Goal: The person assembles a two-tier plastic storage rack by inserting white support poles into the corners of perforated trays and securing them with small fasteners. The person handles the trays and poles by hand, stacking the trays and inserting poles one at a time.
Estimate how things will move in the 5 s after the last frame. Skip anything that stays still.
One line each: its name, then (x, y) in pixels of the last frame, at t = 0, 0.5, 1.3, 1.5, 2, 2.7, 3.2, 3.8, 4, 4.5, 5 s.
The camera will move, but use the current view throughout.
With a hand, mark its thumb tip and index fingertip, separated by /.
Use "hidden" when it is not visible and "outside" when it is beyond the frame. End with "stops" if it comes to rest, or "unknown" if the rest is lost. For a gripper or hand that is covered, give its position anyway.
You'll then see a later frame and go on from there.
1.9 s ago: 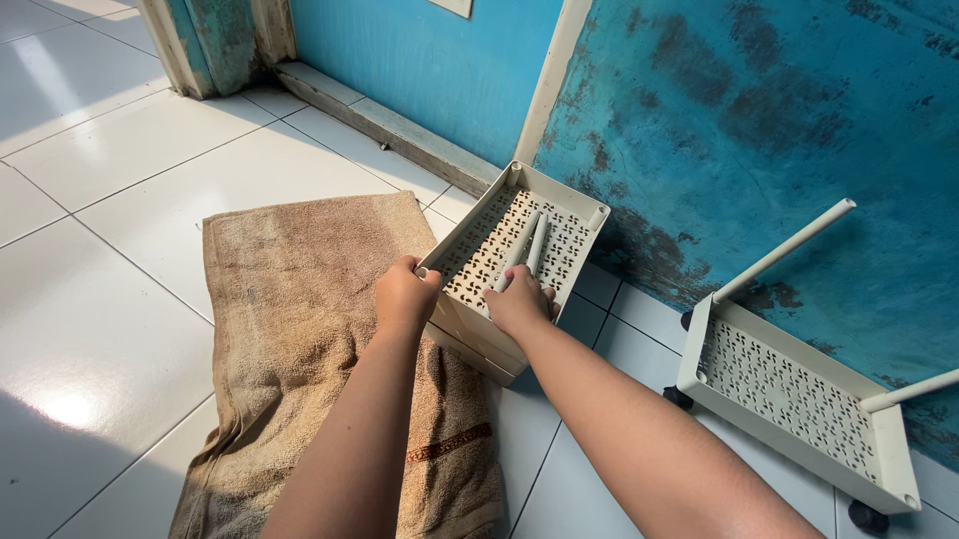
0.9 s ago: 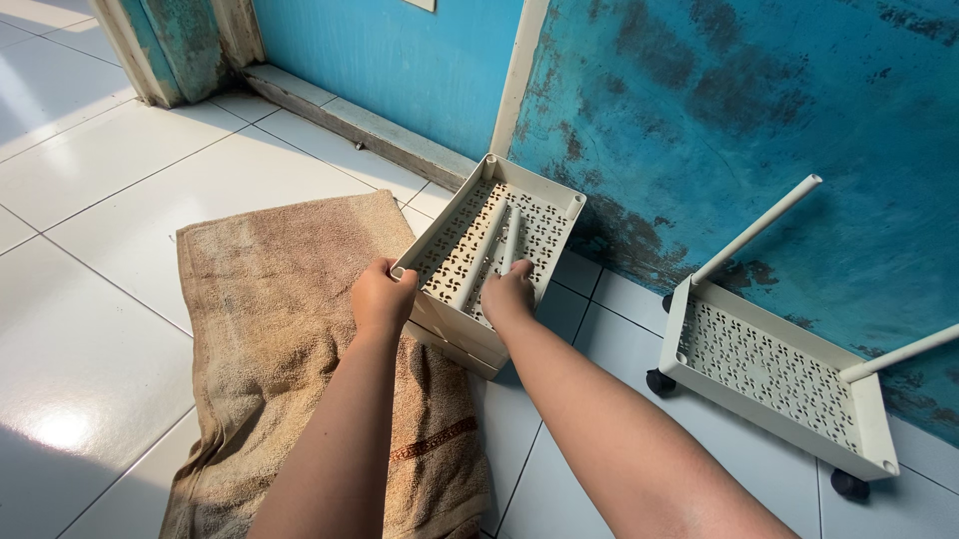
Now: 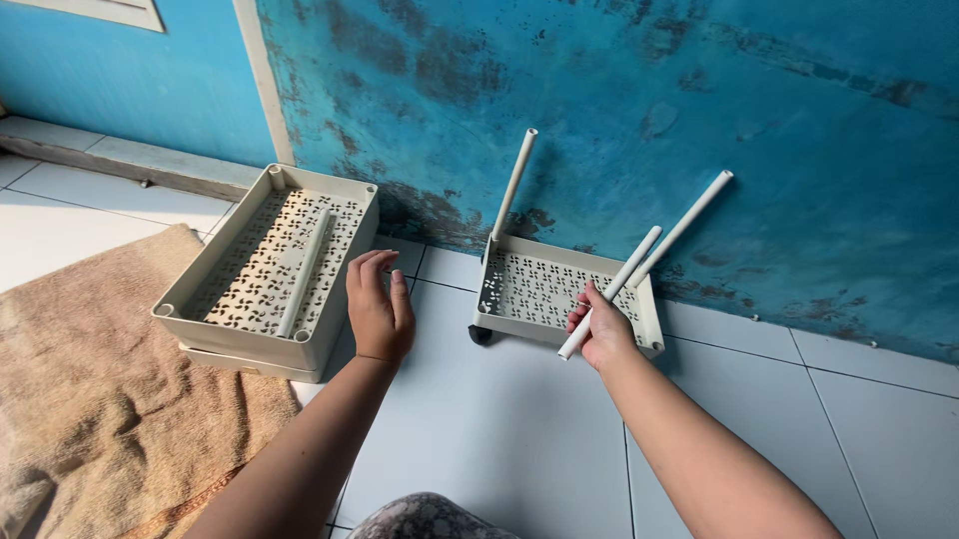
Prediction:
white support pole: (610, 292) (755, 328) (740, 305) (724, 295) (728, 297) (709, 294) (713, 304) (709, 304) (703, 303) (705, 311) (713, 302)
left hand: (394, 273)/(394, 256) (570, 340)/(568, 322) (567, 359)/(567, 328) stops
right hand: (590, 284)/(583, 300) (754, 292)/(751, 313) (722, 278)/(734, 306) (707, 275)/(709, 303) (713, 272)/(717, 298) (685, 289)/(692, 313) (690, 290)/(692, 312) (681, 296)/(690, 319) (671, 301)/(688, 326) (690, 294)/(679, 319) (679, 302)/(689, 325)

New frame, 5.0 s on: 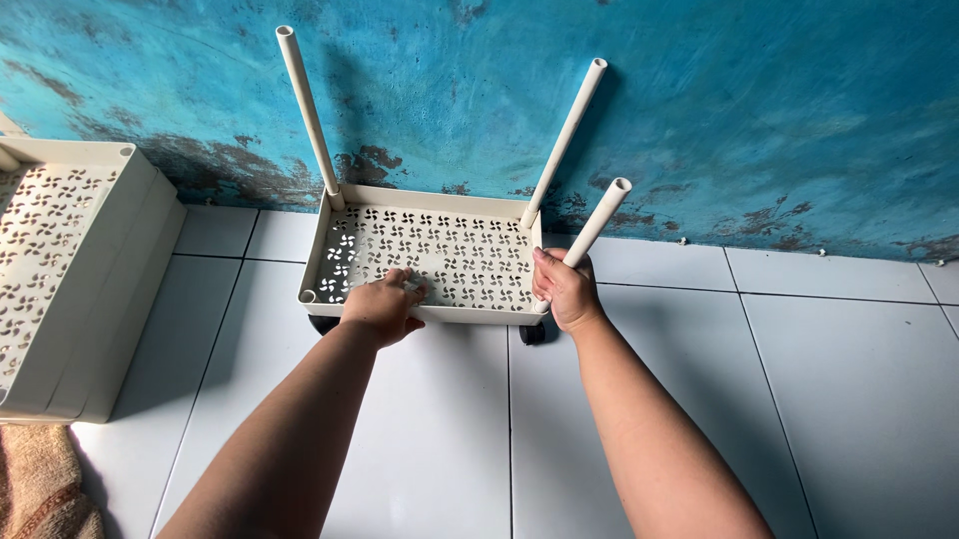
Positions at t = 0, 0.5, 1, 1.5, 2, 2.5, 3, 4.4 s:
white support pole: (580, 246) (575, 255) (582, 250) (593, 261) stops
white support pole: hidden hidden hidden hidden (25, 266) (25, 266) (14, 275) outside
white perforated tray: (37, 258) (37, 258) (37, 258) (37, 258) (37, 258) (41, 261) (27, 262) (10, 270)
left hand: (421, 330)/(425, 291) (421, 325)/(427, 289) (426, 325)/(427, 285) (302, 293)/(275, 244) outside outside outside outside
right hand: (539, 251)/(551, 279) (555, 240)/(543, 264) (556, 248)/(591, 248) (348, 343)/(349, 339) (104, 406)/(93, 394) (43, 357)/(56, 325) (43, 350)/(52, 333) outside

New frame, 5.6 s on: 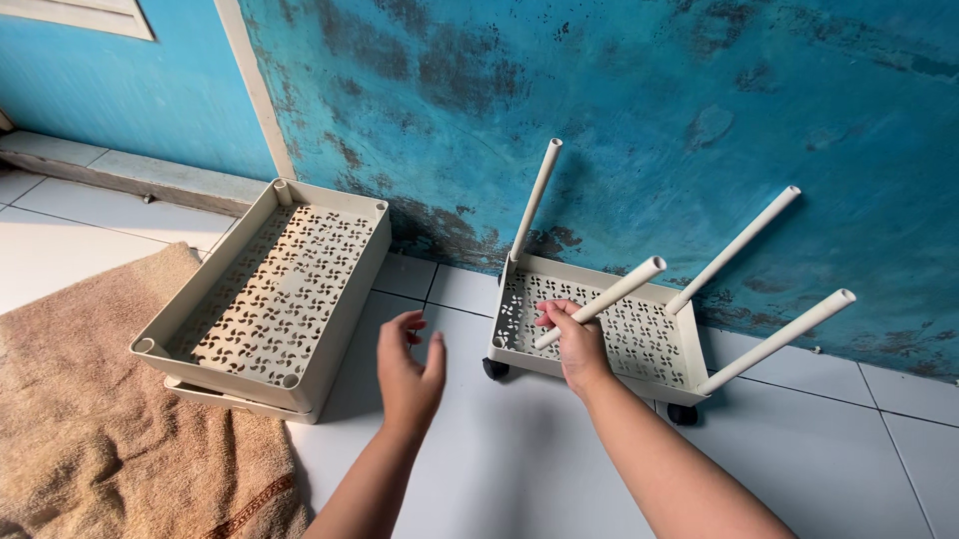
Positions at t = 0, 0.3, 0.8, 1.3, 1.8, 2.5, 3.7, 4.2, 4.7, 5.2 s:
white support pole: (598, 304) (610, 288) (559, 288) (560, 290) (523, 287) (522, 296) stops
left hand: (437, 342)/(419, 321) (528, 353)/(484, 334) (533, 355)/(491, 317) (531, 352)/(493, 319) (529, 356)/(501, 325) (527, 355)/(494, 322) (529, 359)/(505, 332) (504, 395)/(457, 339) (311, 384)/(285, 361) (310, 380)/(291, 375)
right hand: (551, 305)/(540, 308) (556, 289)/(566, 308) (522, 286)/(528, 302) (526, 281)/(532, 308) (491, 302)/(508, 318) (491, 305)/(494, 321) (494, 283)/(496, 310) (498, 321)/(510, 308) (499, 289)/(520, 277) (473, 307)/(479, 308)

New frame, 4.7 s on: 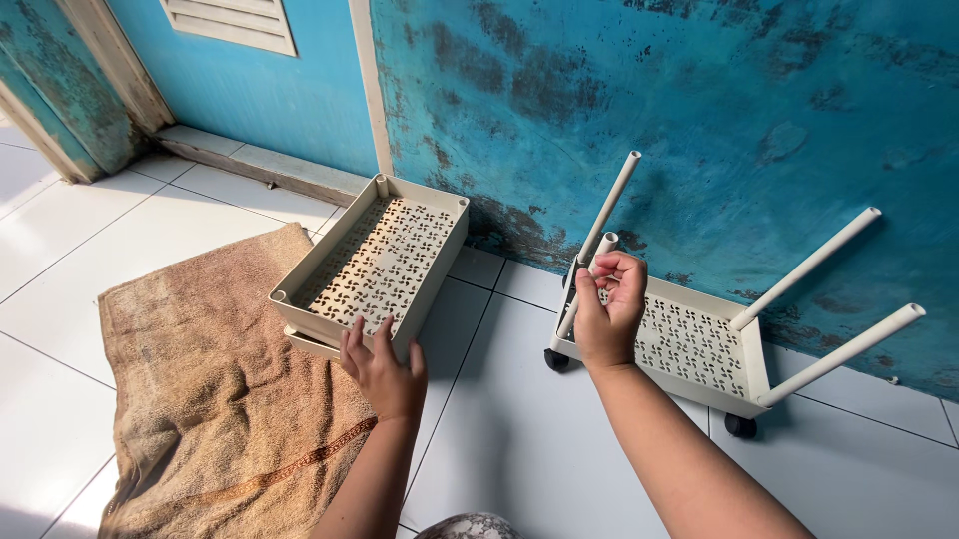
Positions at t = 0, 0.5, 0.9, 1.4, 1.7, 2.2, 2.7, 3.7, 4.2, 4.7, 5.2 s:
white perforated tray: (378, 262) (372, 264) (386, 270) (379, 226) (418, 154) (696, 143) (883, 222) (823, 188) (769, 208) (756, 212) (759, 213)
left hand: (410, 342)/(391, 320) (404, 341)/(389, 335) (387, 324)/(371, 324) (342, 330)/(332, 335) (353, 307)/(350, 307) (559, 290)/(530, 293) (762, 345)/(714, 322) (685, 159)/(666, 135) (632, 203)/(620, 176) (625, 194)/(619, 221) (633, 203)/(585, 198)
right hand: (579, 272)/(599, 263) (556, 285)/(562, 286) (545, 298)/(551, 297) (561, 309)/(565, 309) (648, 289)/(642, 291) outside/(951, 243) outside outside outside/(929, 248) (952, 273)/(906, 252) outside/(910, 251)

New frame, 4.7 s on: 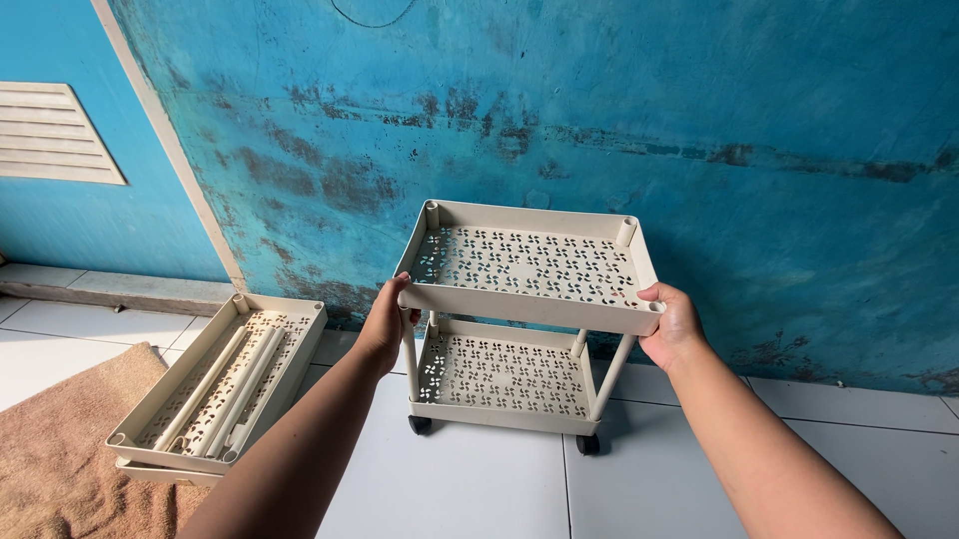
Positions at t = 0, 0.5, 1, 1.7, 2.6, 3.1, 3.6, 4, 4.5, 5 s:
left hand: (406, 274)/(416, 294) (409, 280)/(392, 278) (408, 283)/(380, 280) (408, 277)/(424, 297) (412, 276)/(428, 291) (408, 278)/(431, 300) (413, 283)/(427, 305) (401, 283)/(415, 306) stops
right hand: (646, 292)/(628, 281) (649, 296)/(628, 280) (645, 292)/(627, 278) (646, 292)/(627, 280) (654, 292)/(636, 282) (656, 290)/(639, 282) (651, 283)/(628, 279) (666, 280)/(627, 281) (659, 300)/(636, 300) (657, 294)/(626, 308)

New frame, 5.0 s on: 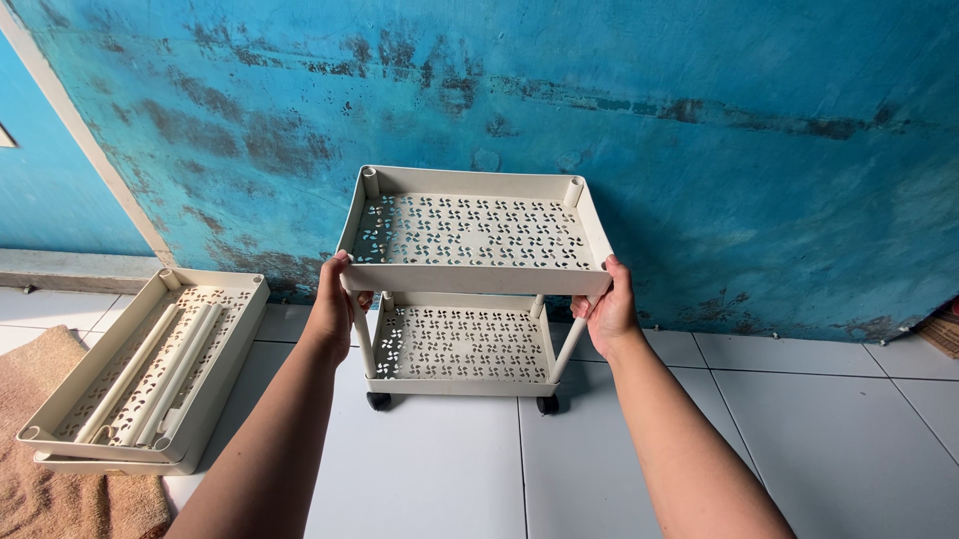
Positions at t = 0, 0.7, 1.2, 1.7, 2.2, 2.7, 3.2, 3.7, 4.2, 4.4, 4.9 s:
white support pole: (571, 340) (556, 382) (470, 408) (470, 408) (470, 408) (470, 408) (486, 395) (553, 332) (637, 311) (628, 311) (628, 311)
white support pole: (363, 335) (340, 337) (291, 308) (291, 308) (291, 308) (291, 308) (310, 343) (330, 379) (443, 433) (449, 416) (449, 416)
white perforated tray: (474, 232) (462, 253) (404, 245) (392, 246) (397, 247) (401, 251) (415, 250) (441, 253) (536, 269) (534, 262) (532, 271)
white perforated base tray with wheels: (462, 344) (456, 364) (438, 391) (435, 385) (435, 385) (435, 385) (414, 373) (430, 367) (503, 392) (495, 391) (495, 391)
left hand: (345, 251)/(360, 281) (303, 255)/(315, 264) (531, 280)/(488, 241) (506, 310)/(524, 279) (504, 315)/(519, 291) (519, 301)/(521, 284) (304, 228)/(272, 209) (299, 264)/(330, 264) (442, 300)/(450, 300) (415, 305)/(422, 295) (413, 279)/(412, 270)
right hand: (612, 255)/(582, 269) (579, 299)/(554, 318) (500, 332)/(472, 330) (535, 280)/(522, 264) (546, 236)/(520, 265) (544, 242)/(523, 261) (514, 290)/(524, 266) (564, 229)/(555, 211) (440, 234)/(454, 228) (411, 262)/(432, 259) (427, 292)/(421, 282)

